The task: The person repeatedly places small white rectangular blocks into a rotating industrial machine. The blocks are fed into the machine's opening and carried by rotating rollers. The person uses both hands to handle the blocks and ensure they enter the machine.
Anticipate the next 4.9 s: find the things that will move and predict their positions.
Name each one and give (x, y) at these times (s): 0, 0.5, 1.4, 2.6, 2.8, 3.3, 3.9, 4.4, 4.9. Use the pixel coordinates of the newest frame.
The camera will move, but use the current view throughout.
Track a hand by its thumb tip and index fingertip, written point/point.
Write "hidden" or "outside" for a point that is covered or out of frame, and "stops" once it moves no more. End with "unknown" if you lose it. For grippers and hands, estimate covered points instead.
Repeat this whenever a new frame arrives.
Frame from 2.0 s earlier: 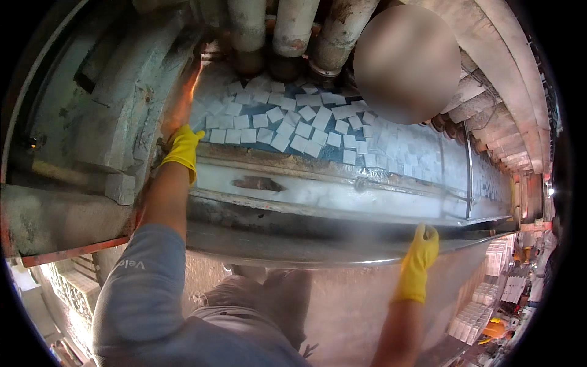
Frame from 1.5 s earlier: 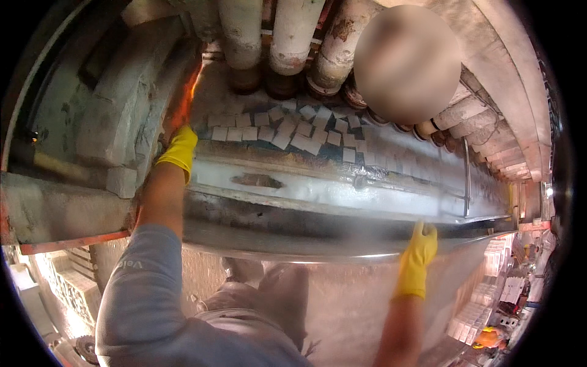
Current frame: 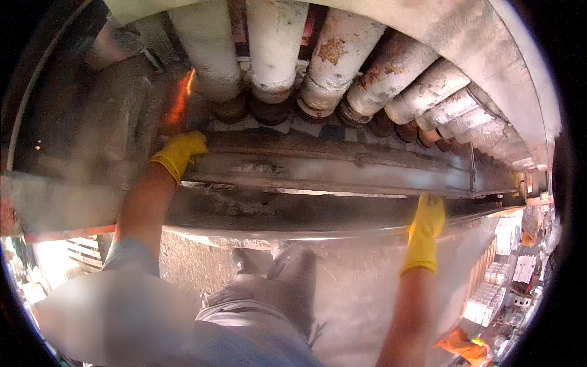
small white square tile: hidden hidden hidden (219, 159) (217, 165) (220, 171) (221, 170) (208, 168) (208, 168)
left hand: (205, 153)/(200, 150) (209, 162)/(205, 156) (213, 182)/(210, 164) (217, 168)/(217, 149) (211, 157)/(208, 137) (220, 171)/(212, 151) (223, 178)/(218, 154) (239, 224)/(241, 196) (185, 234)/(184, 226)
right hand: (425, 193)/(433, 196) (427, 178)/(435, 183) (427, 199)/(436, 202) (422, 236)/(431, 238) (420, 245)/(428, 247) (418, 252)/(426, 252) (419, 245)/(428, 245) (425, 224)/(434, 226) (427, 211)/(436, 213)

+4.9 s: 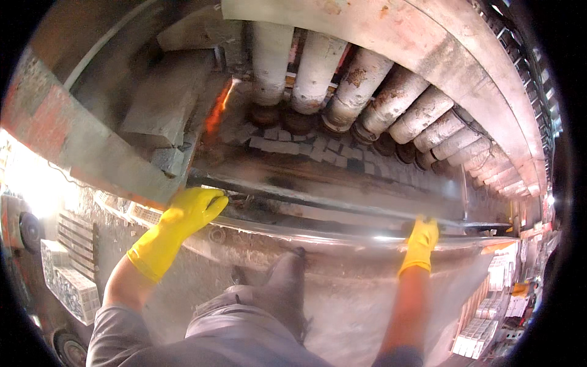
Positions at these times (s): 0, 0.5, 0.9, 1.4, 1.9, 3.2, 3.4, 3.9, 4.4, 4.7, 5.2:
left hand: (221, 203)/(220, 196) (234, 199)/(227, 198) (241, 190)/(237, 193) (245, 180)/(242, 182) (231, 188)/(225, 190) (218, 201)/(209, 192) (219, 204)/(210, 193) (216, 215)/(207, 202) (217, 215)/(208, 201) (218, 208)/(208, 195) (223, 194)/(214, 186)
right hand: (421, 215)/(429, 219) (418, 221)/(419, 217) (404, 214)/(405, 212) (410, 220)/(413, 217) (419, 234)/(422, 232) (423, 236)/(424, 241) (424, 240)/(426, 248) (420, 246)/(422, 253) (422, 247)/(423, 255) (424, 239)/(427, 246) (428, 227)/(431, 235)

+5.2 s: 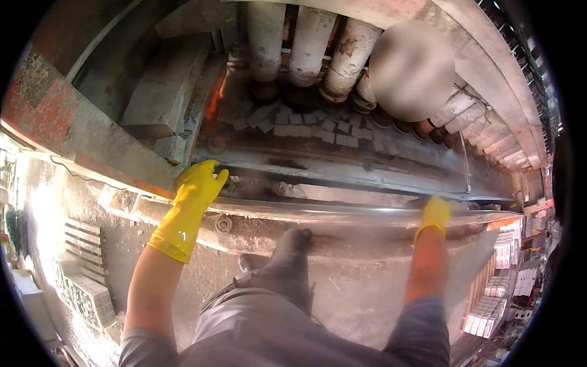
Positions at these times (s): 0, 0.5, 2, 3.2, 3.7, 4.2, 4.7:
small white square tile: hidden hidden hidden (221, 130) (223, 142) (229, 149) (249, 162)
left hand: (224, 172)/(214, 166) (229, 171)/(222, 155) (221, 117)/(227, 100) (219, 128)/(217, 114) (223, 147)/(218, 132) (237, 156)/(231, 138) (233, 230)/(233, 211)
right hand: (431, 194)/(435, 202) (432, 188)/(436, 198) (433, 167)/(441, 178) (433, 197)/(440, 206) (433, 211)/(440, 221) (433, 219)/(439, 227) (434, 222)/(439, 229)

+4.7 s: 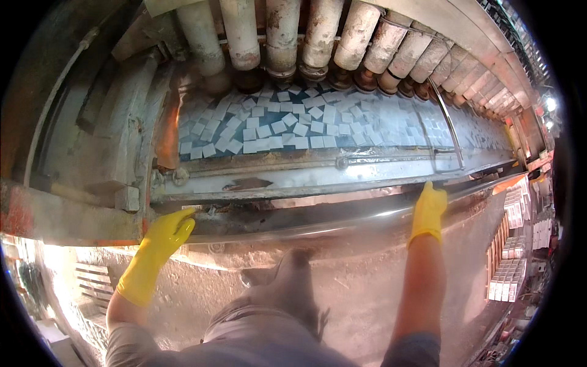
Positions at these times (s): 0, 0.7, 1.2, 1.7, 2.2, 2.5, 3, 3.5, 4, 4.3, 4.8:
left hand: (192, 224)/(191, 205) (173, 175)/(166, 172) (164, 161)/(158, 161) (164, 142)/(157, 146) (168, 126)/(160, 130) (168, 122)/(162, 128) (167, 124)/(161, 130) (165, 144)/(157, 151) (164, 152)/(156, 154) (164, 161)/(156, 163) (162, 178)/(153, 180)
right hand: (427, 181)/(436, 188) (439, 152)/(449, 158) (433, 144)/(442, 150) (432, 128)/(439, 137) (415, 127)/(424, 133) (409, 118)/(419, 123) (409, 115)/(420, 121) (417, 132)/(425, 139) (418, 137)/(426, 144) (421, 145)/(429, 151) (424, 161)/(431, 166)

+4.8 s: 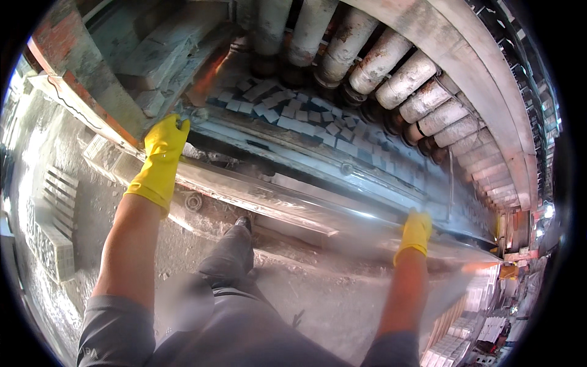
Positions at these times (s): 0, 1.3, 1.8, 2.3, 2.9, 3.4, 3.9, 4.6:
left hand: (188, 120)/(178, 118) (188, 120)/(179, 117) (197, 105)/(187, 104) (200, 100)/(189, 98) (211, 80)/(201, 82) (217, 72)/(206, 74) (210, 82)/(200, 84) (200, 99)/(190, 99)
right hand: (414, 210)/(417, 217) (414, 208)/(420, 215) (416, 194)/(420, 202) (416, 190)/(423, 197) (418, 171)/(424, 179) (418, 159)/(426, 168) (419, 171)/(426, 180) (419, 184)/(425, 195)

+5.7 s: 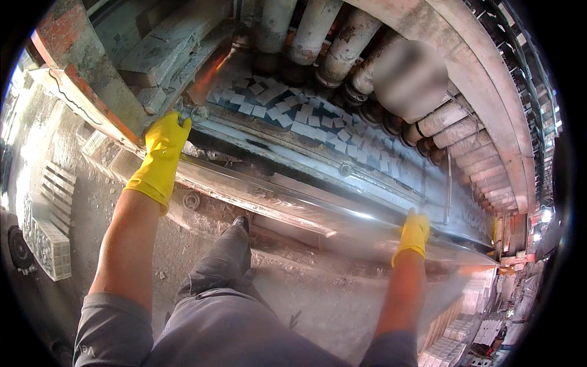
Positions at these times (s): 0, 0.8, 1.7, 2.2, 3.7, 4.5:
left hand: (188, 119)/(178, 118) (185, 128)/(175, 127) (198, 105)/(187, 102) (206, 91)/(194, 89) (218, 75)/(206, 75) (203, 94)/(191, 93)
right hand: (413, 210)/(416, 219) (413, 219)/(416, 226) (414, 196)/(419, 206) (415, 181)/(420, 190) (416, 168)/(422, 177) (415, 185)/(421, 194)

